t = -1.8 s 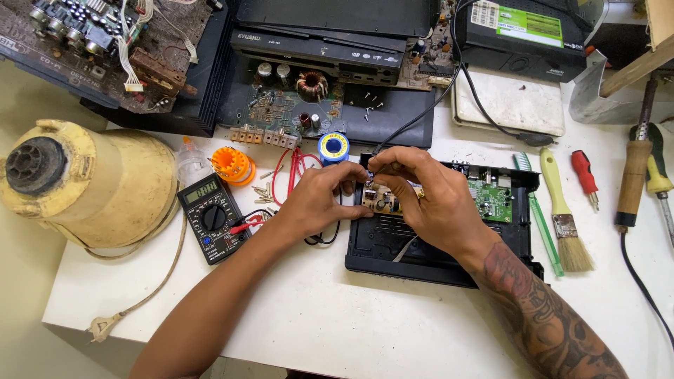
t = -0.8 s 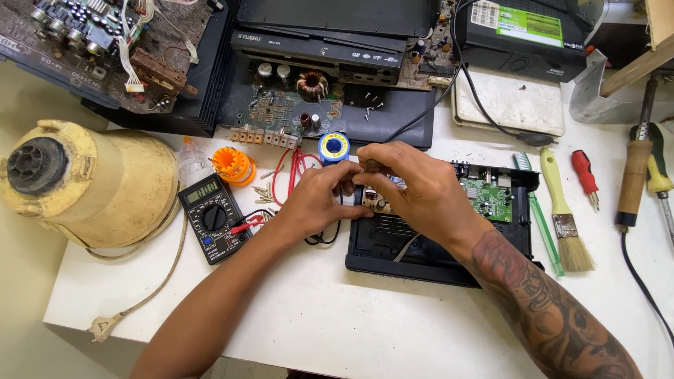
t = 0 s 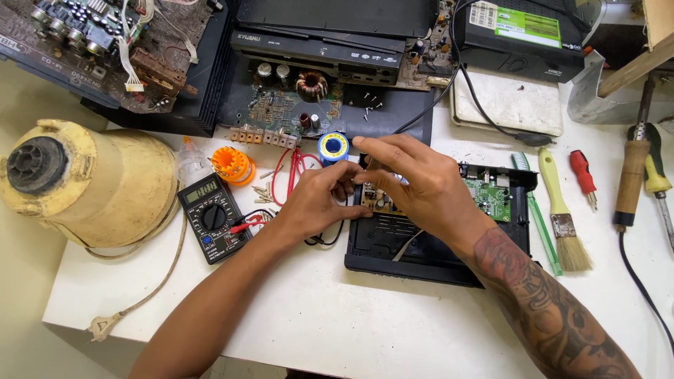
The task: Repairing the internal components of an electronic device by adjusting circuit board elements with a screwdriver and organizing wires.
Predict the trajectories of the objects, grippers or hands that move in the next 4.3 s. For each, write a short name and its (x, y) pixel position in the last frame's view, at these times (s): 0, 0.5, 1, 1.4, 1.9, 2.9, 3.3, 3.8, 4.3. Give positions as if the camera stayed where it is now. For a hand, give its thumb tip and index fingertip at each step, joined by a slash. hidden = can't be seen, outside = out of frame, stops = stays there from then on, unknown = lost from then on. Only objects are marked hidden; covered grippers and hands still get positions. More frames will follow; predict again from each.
right hand: (361, 172)/(354, 140) (375, 153)/(359, 128) (374, 159)/(362, 146) (376, 161)/(368, 152) (370, 152)/(357, 143) (367, 154)/(359, 150) (356, 161)/(344, 157) (361, 153)/(351, 142) (365, 155)/(355, 136)

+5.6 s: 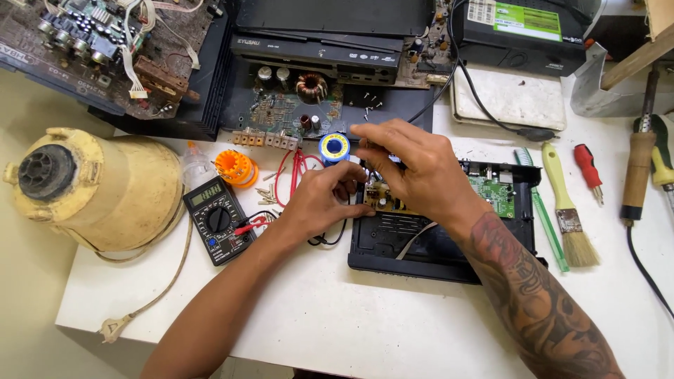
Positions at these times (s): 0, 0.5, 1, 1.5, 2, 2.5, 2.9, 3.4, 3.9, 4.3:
clear-handled screwdriver: (369, 158) (368, 160) (375, 162) (378, 154) (510, 126) (553, 138) (548, 138) (543, 133) (521, 159) (512, 163)
small metal screw: hidden hidden hidden hidden hidden hidden hidden (398, 114) (427, 178) (427, 179)
left hand: (369, 213)/(364, 179) (369, 213)/(362, 179) (369, 213)/(364, 179) (370, 212)/(365, 180) (362, 188)/(357, 175) (366, 118)/(376, 101) (374, 109)/(378, 114) (398, 119)/(405, 110) (421, 180)/(427, 169) (424, 184)/(428, 173)
right hand: (360, 152)/(349, 129) (361, 153)/(342, 124) (368, 152)/(353, 133) (364, 154)/(363, 130) (531, 107)/(551, 80) (599, 110)/(597, 90) (588, 109)/(587, 92) (605, 105)/(596, 84) (590, 148)/(593, 112) (557, 157)/(569, 121)

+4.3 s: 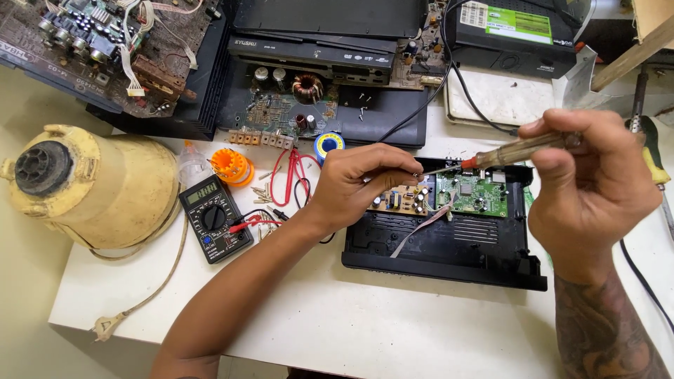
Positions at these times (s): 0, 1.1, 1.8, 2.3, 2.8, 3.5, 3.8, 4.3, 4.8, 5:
clear-handled screwdriver: (499, 157) (468, 144) (463, 145) (489, 137) (495, 161) (436, 202) (435, 203) (458, 182) (453, 181) (438, 184)
left hand: (415, 179)/(418, 168) (415, 178)/(434, 169) (418, 179)/(437, 163) (434, 171)/(452, 157) (423, 177)/(426, 170) (390, 151)/(403, 137) (405, 167)/(410, 162) (432, 178)/(435, 128) (415, 223)/(415, 187) (405, 219)/(408, 192)
right hand: (541, 150)/(553, 116) (449, 163)/(452, 143) (444, 164)/(447, 149) (466, 154)/(473, 133) (478, 182)/(464, 172) (430, 213)/(437, 206) (430, 215)/(434, 206) (446, 188)/(433, 172) (457, 185)/(444, 174) (446, 189)/(433, 185)

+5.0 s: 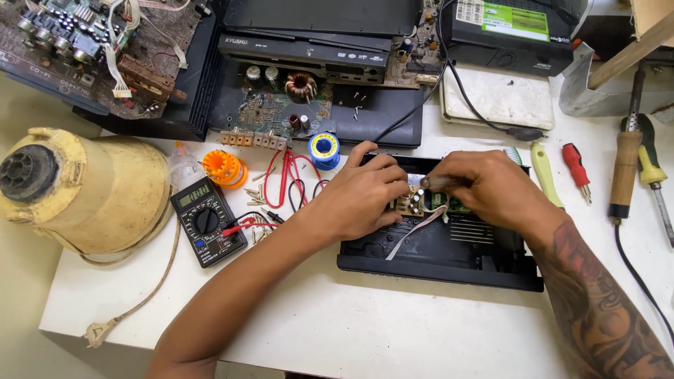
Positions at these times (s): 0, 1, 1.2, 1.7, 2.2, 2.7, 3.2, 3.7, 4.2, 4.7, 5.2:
clear-handled screwdriver: (435, 183) (424, 181) (423, 184) (423, 183) (472, 148) (467, 153) (454, 165) (437, 170) (442, 170) stops
right hand: (443, 189)/(430, 185) (440, 189)/(428, 184) (437, 192)/(427, 187) (437, 194)/(428, 184) (455, 160)/(469, 137) (451, 169)/(463, 147) (436, 180)/(453, 154) (427, 189)/(430, 136) (450, 170)/(444, 137) (443, 163)/(451, 137) (453, 171)/(457, 134)

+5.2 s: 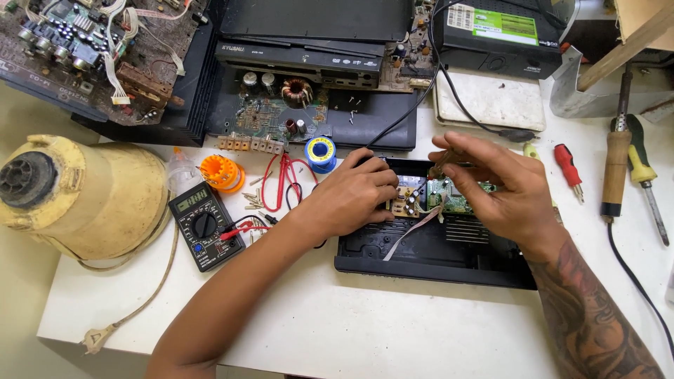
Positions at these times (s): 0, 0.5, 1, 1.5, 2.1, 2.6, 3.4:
right hand: (445, 172)/(448, 136) (443, 172)/(449, 138) (450, 167)/(457, 138) (431, 175)/(434, 150) (432, 165)/(416, 133) (438, 169)/(442, 147) (434, 173)/(426, 151)

